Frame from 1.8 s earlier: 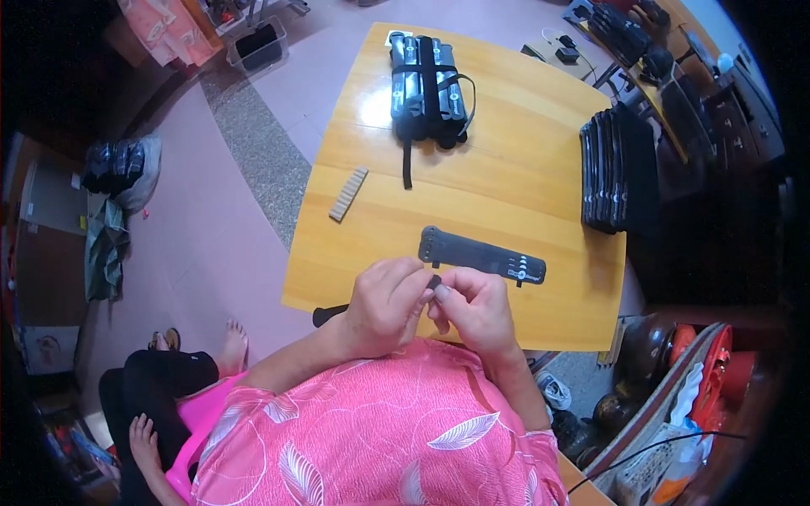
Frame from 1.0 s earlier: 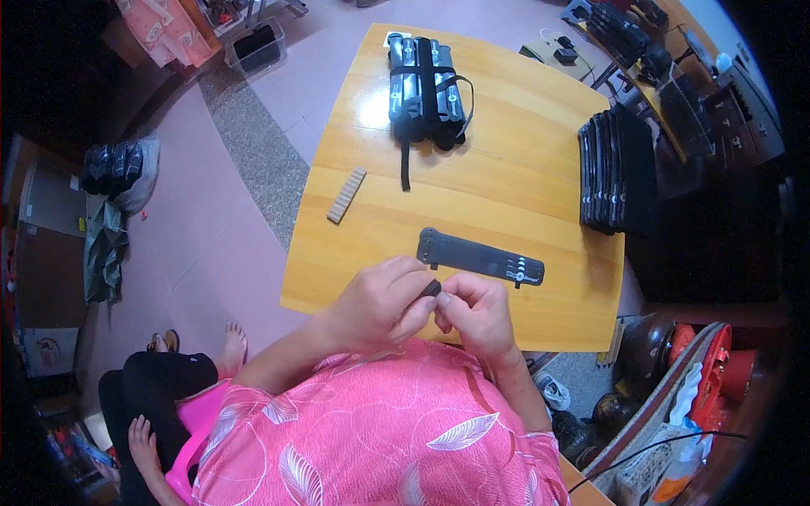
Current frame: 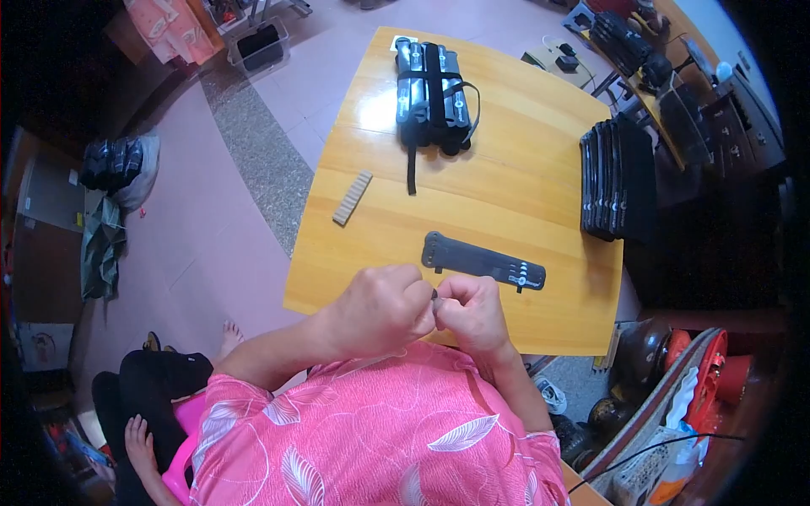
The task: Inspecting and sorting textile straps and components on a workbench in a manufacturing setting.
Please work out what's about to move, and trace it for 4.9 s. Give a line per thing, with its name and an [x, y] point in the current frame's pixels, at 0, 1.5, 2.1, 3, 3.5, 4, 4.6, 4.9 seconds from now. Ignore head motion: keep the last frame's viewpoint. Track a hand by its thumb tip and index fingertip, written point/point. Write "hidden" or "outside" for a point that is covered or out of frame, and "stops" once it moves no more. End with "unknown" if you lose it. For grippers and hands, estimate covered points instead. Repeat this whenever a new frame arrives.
black hook-and-loop strap bunch, thinning to one strap: [428, 300] [407, 295] [364, 321] [360, 252] [288, 231] [351, 259] [395, 305] [397, 300]
black hook-and-loop strap: hidden hidden [390, 294] [404, 258] [581, 162] [543, 165] [546, 171] [546, 171]
left hand: [420, 305]/[420, 300] [390, 303]/[396, 299] [371, 258]/[372, 254] [290, 181]/[292, 179] [226, 167]/[231, 165] [339, 201]/[340, 198] [433, 268]/[433, 254] [414, 271]/[433, 244]
right hand: [435, 301]/[434, 314] [413, 295]/[411, 310] [407, 301]/[406, 314] [447, 254]/[430, 248] [604, 192]/[598, 177] [546, 204]/[552, 206] [466, 242]/[472, 238] [420, 245]/[420, 255]

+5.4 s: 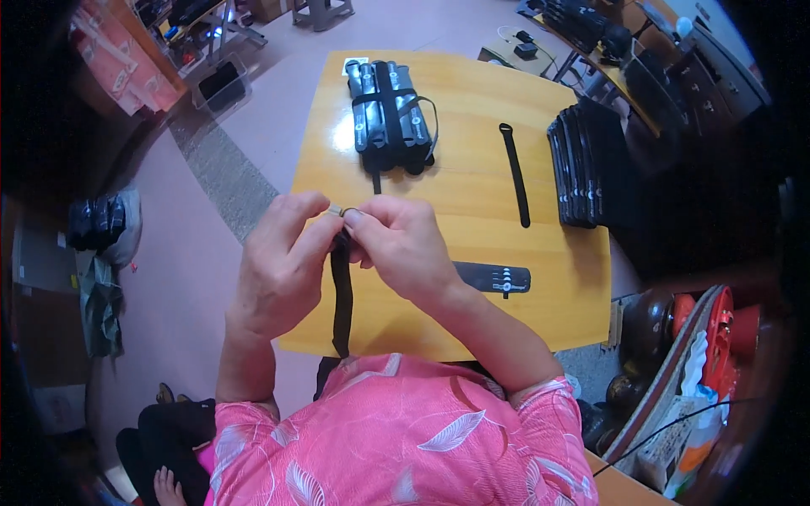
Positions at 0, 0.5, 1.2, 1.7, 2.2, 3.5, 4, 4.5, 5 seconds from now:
black hook-and-loop strap bunch, thinning to one strap: [342, 288] [350, 224] [285, 298] [297, 299] [376, 303] [344, 333] [388, 319] [379, 316] [379, 324]
black hook-and-loop strap: hidden [525, 78] [507, 121] [491, 168] [484, 175] stops
left hand: [326, 243]/[333, 219] [247, 339]/[228, 331] [231, 306]/[227, 289] [291, 264]/[288, 240] [392, 299]/[401, 278] [414, 316]/[422, 299] [413, 307]/[417, 297] stops
right hand: [348, 214]/[346, 236] [595, 29]/[583, 43] [556, 153]/[558, 156] [514, 211]/[512, 211] [430, 290]/[431, 277] [424, 307]/[415, 310] [421, 305]/[418, 312] [416, 303]/[409, 310] [421, 306]/[416, 314]

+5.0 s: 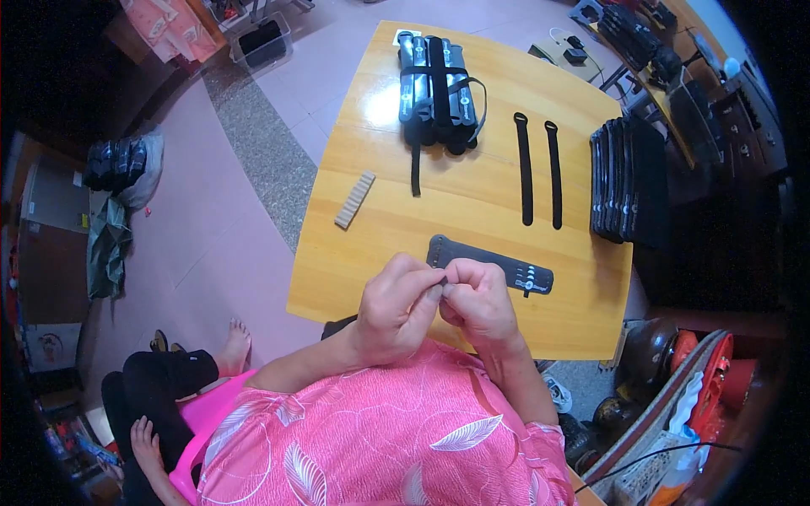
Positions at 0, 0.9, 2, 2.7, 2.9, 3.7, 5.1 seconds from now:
black hook-and-loop strap bunch, thinning to one strap: [399, 301] [396, 261] [263, 252] [373, 271] [401, 269] [397, 293] [408, 297]
black hook-and-loop strap: hidden [414, 267] [582, 158] [586, 172] stops
left hand: [435, 287]/[441, 278] [398, 253]/[404, 265] [233, 203]/[249, 193] [377, 241]/[389, 232] [405, 264]/[416, 258] [425, 294]/[433, 280] [431, 293]/[428, 289]
right hand: [444, 289]/[438, 297] [419, 274]/[421, 287] [589, 183]/[584, 185] [574, 220]/[577, 215] [474, 257]/[472, 252] [439, 286]/[434, 282] [444, 293]/[445, 298]

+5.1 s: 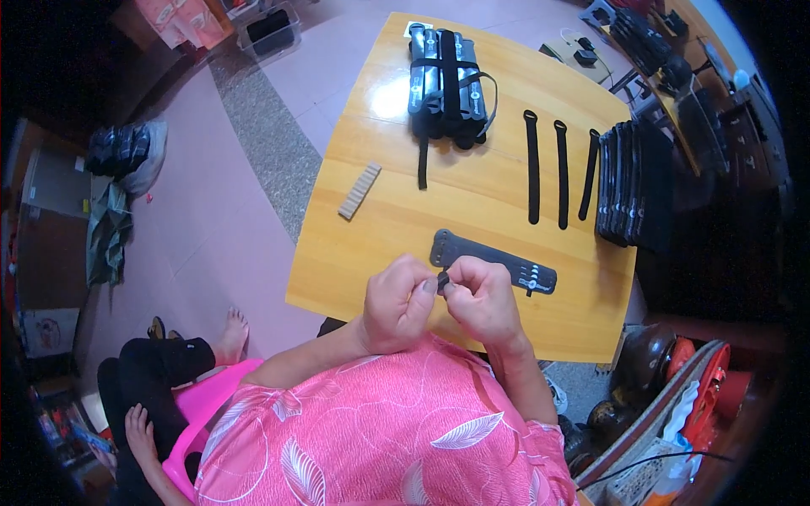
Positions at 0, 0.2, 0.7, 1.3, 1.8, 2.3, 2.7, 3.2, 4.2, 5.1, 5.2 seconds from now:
black hook-and-loop strap bunch, thinning to one strap: [411, 291] [419, 290] [416, 286] [395, 301] [373, 313] [209, 319] [269, 273] [326, 286] [452, 294] [470, 304] [471, 307]
black hook-and-loop strap: hidden hidden hidden hidden hidden [569, 84] [593, 52] [508, 107] [501, 116] stops
left hand: [434, 289]/[432, 284] [441, 288]/[435, 281] [422, 272]/[422, 281] [401, 250]/[408, 259] [401, 295]/[420, 262] [129, 318]/[137, 324] [213, 253]/[215, 236] [302, 249]/[308, 225] [455, 304]/[475, 289] [472, 314]/[485, 302] [468, 316]/[484, 306]
right hand: [447, 289]/[448, 294] [447, 285]/[450, 294] [434, 286]/[440, 297] [416, 273]/[422, 291] [422, 259]/[419, 276] [639, 118]/[643, 133] [626, 74]/[621, 72] [526, 150]/[518, 149] [469, 297]/[462, 294] [480, 310]/[480, 314] [484, 310]/[484, 313]

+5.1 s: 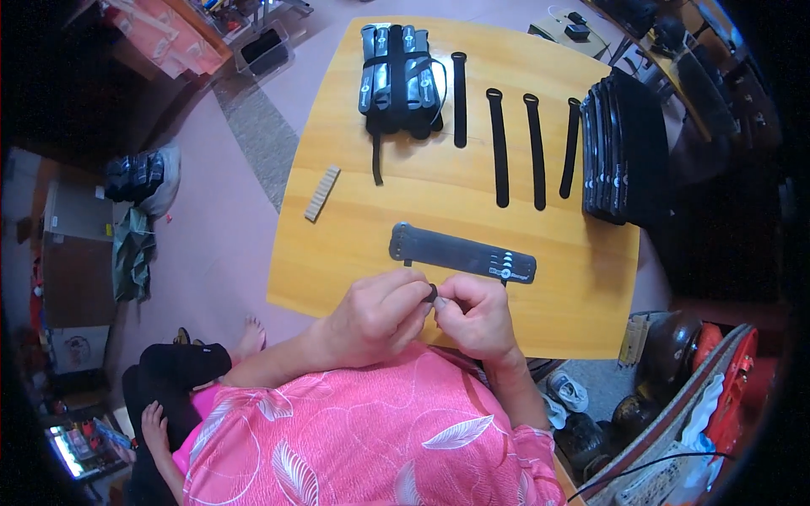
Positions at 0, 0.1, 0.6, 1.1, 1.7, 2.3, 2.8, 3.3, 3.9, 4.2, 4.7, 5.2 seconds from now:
black hook-and-loop strap bunch, thinning to one strap: [424, 296] [425, 299] [415, 301] [364, 308] [318, 291] [249, 169] [291, 173] [337, 178] stops
black hook-and-loop strap with white logo: hidden hidden hidden hidden hidden [609, 348] [569, 286] [508, 297] [465, 300] [454, 281] [458, 272] [458, 273]
left hand: [420, 306]/[427, 292] [418, 308]/[429, 296] [411, 308]/[412, 308] [367, 278]/[368, 284] [313, 250]/[319, 252] [169, 160]/[168, 156] [319, 159]/[325, 149] [416, 279]/[429, 243] [394, 295]/[398, 289] [382, 269]/[385, 264] [391, 259]/[393, 254] [389, 257]/[390, 256]
right hand: [434, 301]/[435, 307] [438, 302]/[439, 305] [435, 305]/[436, 310] [377, 278]/[384, 296] [321, 252]/[335, 269] [673, 347]/[658, 341] [647, 332]/[637, 329] [606, 337]/[588, 324] [545, 310]/[539, 309] [535, 296]/[536, 286] [536, 285]/[535, 284] [535, 283]/[534, 283]

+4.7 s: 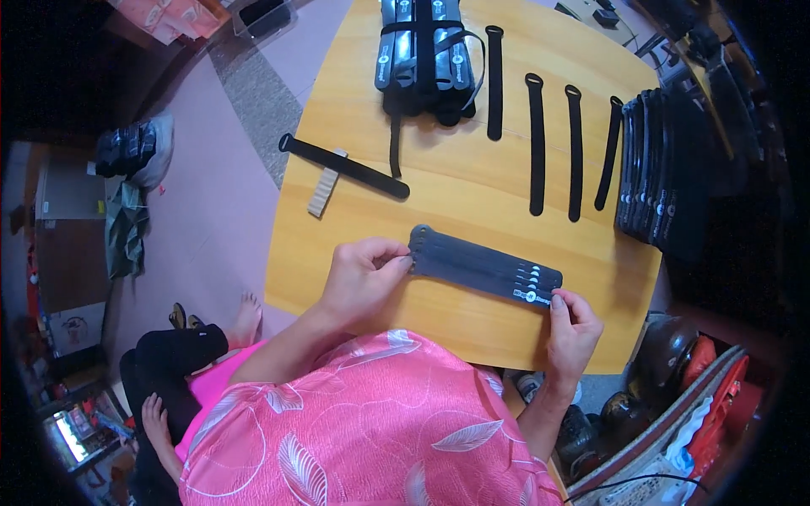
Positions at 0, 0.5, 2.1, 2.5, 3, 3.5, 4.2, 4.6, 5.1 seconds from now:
black hook-and-loop strap bunch, thinning to one strap: [346, 166] [346, 166] [346, 166] [346, 166] [346, 166] [346, 166] [349, 161] [345, 276] [474, 323]
left hand: [407, 263]/[407, 257] [404, 260]/[404, 258] [402, 257]/[399, 254] [399, 260]/[379, 256] [413, 292]/[426, 271] [368, 265]/[376, 251] [279, 138]/[284, 138] [310, 346]/[309, 329] [383, 364]/[389, 349]
right hand: [558, 299]/[556, 297] [557, 298]/[556, 295] [552, 295]/[554, 293] [551, 294]/[558, 296] [495, 307]/[496, 287] [556, 302]/[553, 291] [502, 315]/[506, 295] [430, 321]/[400, 262] [557, 306]/[566, 265]

